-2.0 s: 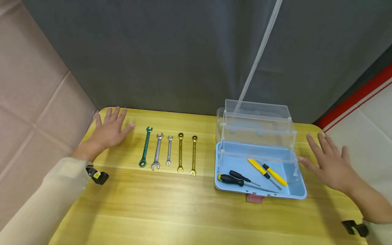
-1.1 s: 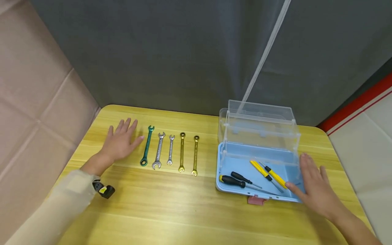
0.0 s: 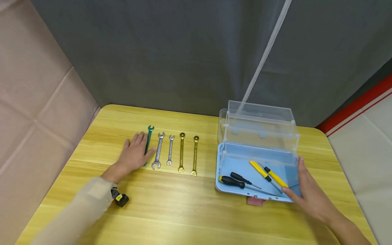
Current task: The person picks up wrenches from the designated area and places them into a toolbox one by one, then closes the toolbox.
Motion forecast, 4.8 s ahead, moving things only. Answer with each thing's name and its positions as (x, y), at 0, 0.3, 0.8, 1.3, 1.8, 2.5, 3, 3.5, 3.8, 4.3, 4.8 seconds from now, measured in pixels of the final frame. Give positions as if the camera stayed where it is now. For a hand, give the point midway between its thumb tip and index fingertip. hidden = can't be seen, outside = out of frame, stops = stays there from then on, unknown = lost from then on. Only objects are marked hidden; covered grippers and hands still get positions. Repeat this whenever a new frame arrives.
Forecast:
green combination wrench: (148, 145) (147, 145) (147, 143) (144, 141) (143, 141) (143, 141) (140, 139) (140, 138) (140, 136) (140, 136) (141, 133)
left hand: (148, 141) (147, 141) (145, 142) (140, 143) (139, 143) (140, 141) (138, 139) (139, 138) (139, 137) (137, 137) (139, 135)

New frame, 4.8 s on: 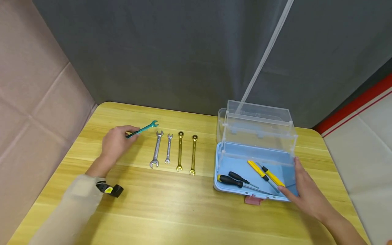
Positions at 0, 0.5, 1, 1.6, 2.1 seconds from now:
green combination wrench: (140, 131) (147, 129) (153, 127) (163, 125) (170, 124)
left hand: (137, 133) (145, 131) (150, 130) (159, 128) (166, 127)

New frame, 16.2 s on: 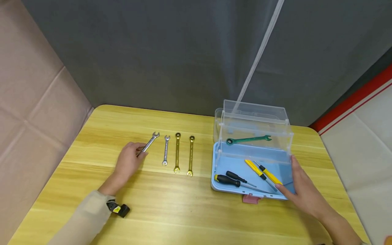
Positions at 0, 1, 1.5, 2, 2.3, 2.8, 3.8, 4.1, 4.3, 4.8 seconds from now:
large silver open-end wrench: (147, 146) (147, 149) (148, 149) (148, 150) (148, 149) (146, 146) (148, 145) (151, 144) (151, 144) (155, 142)
left hand: (144, 150) (142, 152) (142, 154) (143, 154) (142, 153) (141, 150) (147, 147) (149, 146) (151, 146) (153, 145)

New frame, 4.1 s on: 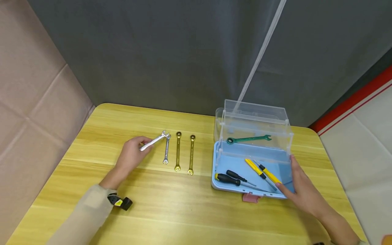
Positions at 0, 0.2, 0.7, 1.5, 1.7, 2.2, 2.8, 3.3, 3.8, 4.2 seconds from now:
large silver open-end wrench: (152, 142) (153, 142) (156, 141) (164, 138) (168, 137) (180, 135) (191, 133) (202, 133) (211, 134) (221, 136)
left hand: (150, 145) (152, 144) (154, 144) (162, 142) (165, 140) (178, 138) (190, 136) (201, 136) (210, 137) (220, 140)

